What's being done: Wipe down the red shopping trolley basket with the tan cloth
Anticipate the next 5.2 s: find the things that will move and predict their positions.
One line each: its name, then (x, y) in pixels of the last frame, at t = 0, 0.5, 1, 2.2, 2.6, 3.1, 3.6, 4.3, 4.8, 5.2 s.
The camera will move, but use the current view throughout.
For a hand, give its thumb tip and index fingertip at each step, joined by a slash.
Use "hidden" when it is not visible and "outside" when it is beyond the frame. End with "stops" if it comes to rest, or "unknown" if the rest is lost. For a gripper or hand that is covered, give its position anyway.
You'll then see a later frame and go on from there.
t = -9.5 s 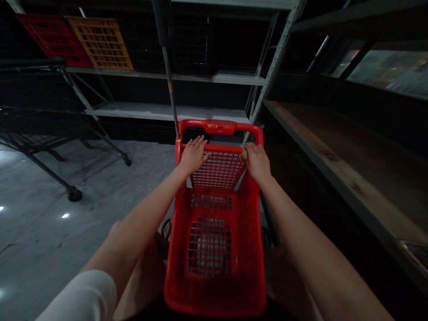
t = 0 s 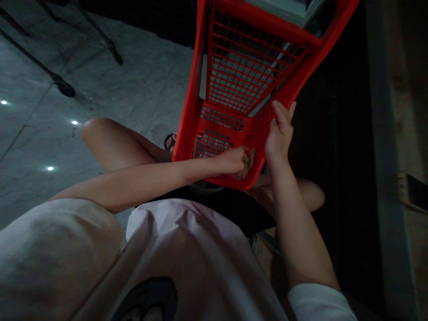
red shopping trolley: (237, 103) (235, 98) (235, 99) (245, 105) (248, 82) (259, 62) (261, 66) (255, 79) (252, 68) (248, 70)
tan cloth: (246, 164) (250, 168) (250, 166) (197, 136) (227, 153) (250, 132) (234, 64) hidden hidden (217, 10)
left hand: (242, 163)/(254, 156) (243, 193)/(256, 196) (236, 189)/(251, 190) (183, 123)/(197, 121) (218, 142)/(231, 143) (248, 140)/(244, 131) (236, 52)/(247, 48) (241, 63)/(226, 68) (246, 50)/(234, 54) (197, 30)/(223, 20)
right hand: (271, 118)/(267, 102) (278, 114)/(268, 100) (261, 121)/(267, 101) (256, 135)/(253, 119) (268, 108)/(260, 106) (255, 125)/(249, 130) (260, 123)/(252, 130) (288, 131)/(280, 136) (272, 81)/(262, 92) (267, 82)/(262, 92)

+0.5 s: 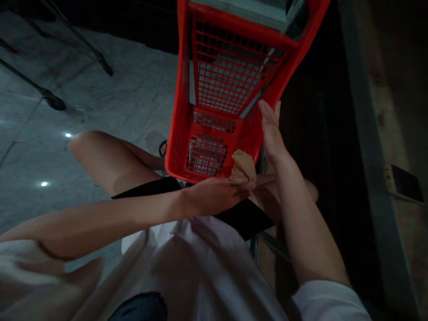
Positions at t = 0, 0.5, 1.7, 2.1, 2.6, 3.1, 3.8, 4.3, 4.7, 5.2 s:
red shopping trolley: (224, 103) (224, 104) (234, 108) (235, 86) (244, 66) (246, 71) (242, 82) (238, 73) (234, 74) (233, 81)
tan cloth: (243, 169) (243, 167) (189, 142) (221, 156) (242, 134) (220, 69) hidden hidden (197, 21) (197, 54)
left hand: (238, 196)/(252, 197) (231, 192)/(246, 192) (174, 130)/(188, 128) (211, 146)/(224, 146) (240, 142)/(236, 133) (221, 58)/(232, 54) (226, 68)/(213, 74) (230, 56)/(220, 60) (179, 41)/(204, 30) (188, 84)/(204, 74)
right hand: (266, 115)/(256, 102) (250, 123)/(255, 103) (247, 137)/(243, 121) (257, 110)/(249, 108) (246, 127)/(240, 132) (251, 125)/(244, 132) (278, 131)/(272, 136) (258, 84)/(250, 94) (253, 85)/(250, 95) (256, 93)/(252, 101)

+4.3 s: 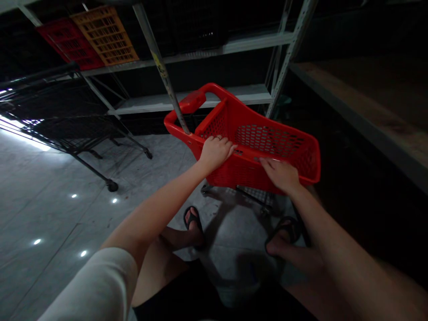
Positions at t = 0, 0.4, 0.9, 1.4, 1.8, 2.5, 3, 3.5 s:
red shopping trolley: (244, 153) (241, 154) (241, 158) (244, 157) (243, 157) (236, 158) stops
tan cloth: hidden (205, 144) (208, 155) (219, 179) (211, 175) hidden hidden (179, 165)
left hand: (234, 147)/(227, 148) (195, 155)/(211, 147) (204, 176)/(215, 165) (202, 183)/(214, 176) (197, 180)/(209, 173) (232, 198)/(242, 201) (231, 201)/(241, 200) (172, 154)/(175, 149)
right hand: (265, 159)/(261, 164) (261, 162)/(261, 164) (266, 166)/(265, 169) (267, 168)/(269, 170) (265, 167)/(267, 170) (264, 173)/(268, 177) (270, 168)/(273, 172) (271, 161)/(270, 165)

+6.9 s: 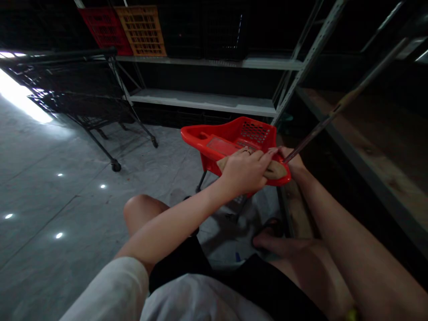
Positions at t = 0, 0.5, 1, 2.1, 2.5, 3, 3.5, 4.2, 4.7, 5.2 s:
red shopping trolley: (242, 153) (242, 146) (239, 149) (243, 149) (249, 149) (251, 149) (247, 145) (257, 149) (264, 153) (257, 158)
tan cloth: (267, 169) (270, 159) (217, 129) (224, 145) (227, 152) (230, 139) (233, 146) (236, 156) (240, 156) (231, 148)
left hand: (258, 167)/(262, 162) (258, 160)/(264, 153) (209, 134)/(211, 129) unknown

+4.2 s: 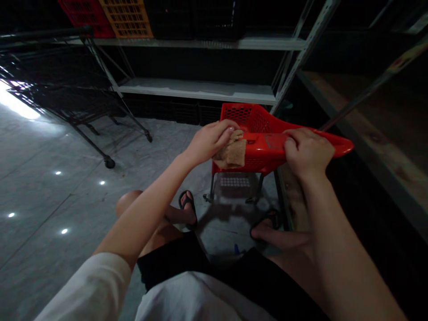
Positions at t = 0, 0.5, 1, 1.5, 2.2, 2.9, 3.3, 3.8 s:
red shopping trolley: (254, 141) (262, 145) (255, 151) (253, 148) (234, 151) (230, 147) (227, 144) (224, 139)
tan cloth: (231, 150) (235, 149) (227, 140) (250, 159) hidden hidden (244, 153) (215, 146)
left hand: (234, 130)/(240, 130) (244, 136)/(246, 141) (228, 130)/(224, 141) (246, 150)/(241, 160) (204, 143)/(204, 151) (194, 142)/(196, 148) (235, 160)/(242, 150) (233, 163)/(228, 145)
right hand: (289, 139)/(284, 133) (312, 147)/(300, 140) unknown

